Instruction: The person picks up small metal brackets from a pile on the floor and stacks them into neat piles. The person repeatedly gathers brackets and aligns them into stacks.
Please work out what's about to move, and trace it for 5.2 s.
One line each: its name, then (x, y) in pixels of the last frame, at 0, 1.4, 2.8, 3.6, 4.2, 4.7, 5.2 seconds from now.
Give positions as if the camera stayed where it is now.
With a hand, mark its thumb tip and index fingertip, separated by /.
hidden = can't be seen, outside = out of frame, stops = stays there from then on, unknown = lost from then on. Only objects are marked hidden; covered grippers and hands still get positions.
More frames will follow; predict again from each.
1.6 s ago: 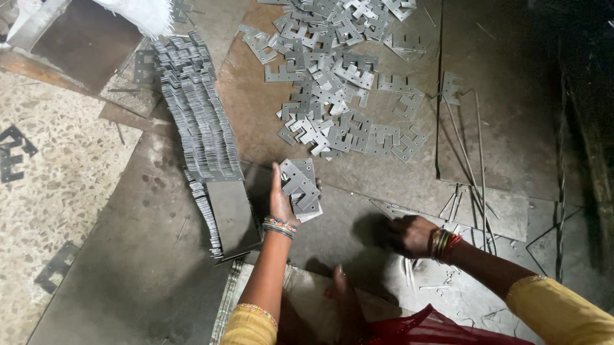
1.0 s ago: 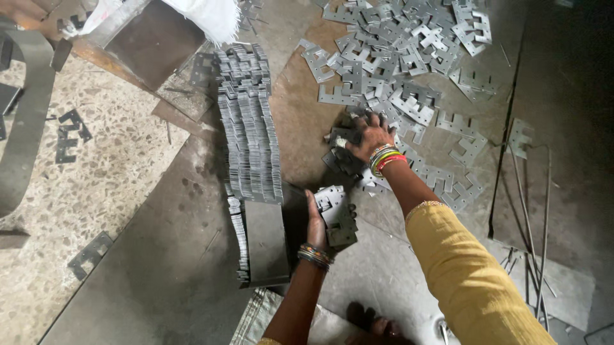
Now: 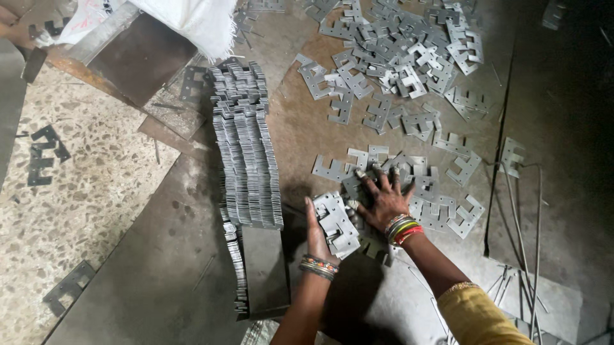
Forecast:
stack of E-shaped metal brackets: (336, 224) (340, 241) (346, 243) (344, 242) (347, 238) (340, 246) (342, 244)
small heap of loose metal brackets: (393, 187) (408, 219) stops
left hand: (305, 199)/(336, 198) (331, 215)/(343, 218) (336, 214)/(353, 217) (336, 220)/(352, 221) (345, 228)/(353, 224) (331, 221)/(348, 219) (332, 220)/(346, 220)
right hand: (355, 208)/(363, 175) (377, 241)/(365, 218) (381, 250)/(385, 242) (396, 250)/(400, 234) (381, 268)/(389, 253) (384, 289)/(375, 265) (389, 296)/(380, 276)

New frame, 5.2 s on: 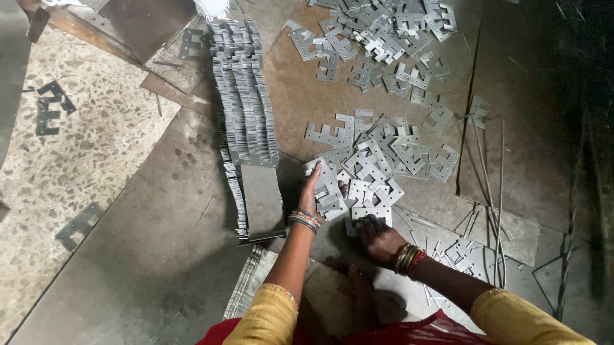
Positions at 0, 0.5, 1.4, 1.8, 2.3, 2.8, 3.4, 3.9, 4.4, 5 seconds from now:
stack of E-shaped metal brackets: (327, 190) (328, 193) (330, 192) (334, 196) (331, 196) (332, 198) (334, 198) (339, 198) (331, 193) (329, 192)
left hand: (318, 167)/(331, 169) (328, 173)/(333, 174) (294, 167)/(330, 167) (312, 167)/(336, 169) (316, 167)/(335, 173) (319, 170)/(334, 171) (320, 169)/(334, 175) (318, 170)/(335, 176) (314, 172)/(333, 174) (321, 174)/(328, 175)
right hand: (371, 237)/(363, 220) (380, 190)/(376, 177) (363, 175)/(368, 159) (394, 201)/(379, 186) (378, 218)/(375, 199) (395, 215)/(373, 201) (376, 201)/(371, 178) (377, 184)/(375, 165) (372, 158)/(374, 150) (378, 181)/(373, 165)

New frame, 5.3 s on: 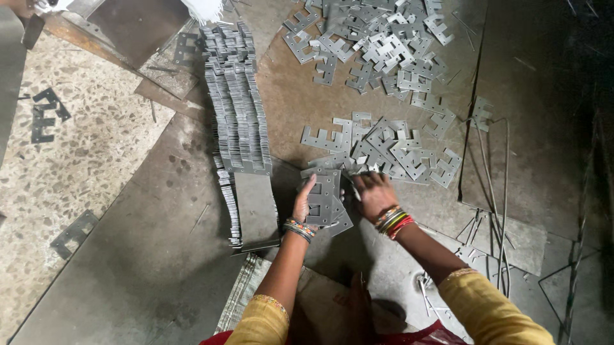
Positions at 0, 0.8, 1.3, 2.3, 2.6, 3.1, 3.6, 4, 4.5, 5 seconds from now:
stack of E-shaped metal brackets: (326, 199) (333, 202) (340, 198) (332, 196) (333, 196) (334, 201) (335, 197) (333, 195) (334, 196) (329, 194)
E-shaped metal bracket: hidden hidden hidden hidden hidden (391, 147) (376, 173) hidden hidden hidden
left hand: (313, 176)/(330, 180) (325, 182)/(333, 180) (323, 184)/(333, 184) (325, 185)/(335, 183) (322, 182)/(334, 183) (329, 189)/(334, 188) (328, 188)/(334, 186) (330, 189)/(338, 188) (320, 182)/(337, 182) (324, 184)/(333, 182)
right hand: (354, 194)/(355, 174) (408, 170)/(413, 149) (384, 178)/(379, 157) (367, 169)/(376, 151) (370, 167)/(370, 155) (407, 164)/(391, 147) (391, 175)/(387, 165) (374, 176)/(386, 163) (369, 187)/(374, 166) (357, 172)/(374, 159)

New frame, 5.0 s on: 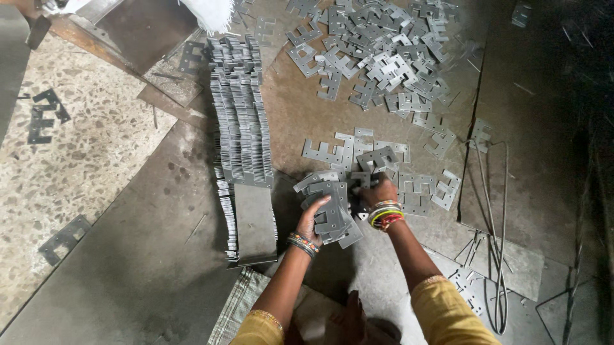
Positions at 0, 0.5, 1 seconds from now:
E-shaped metal bracket: hidden (384, 197) (369, 193)
right hand: (359, 187)/(375, 175) (392, 207)/(378, 185) (389, 193)/(382, 186)

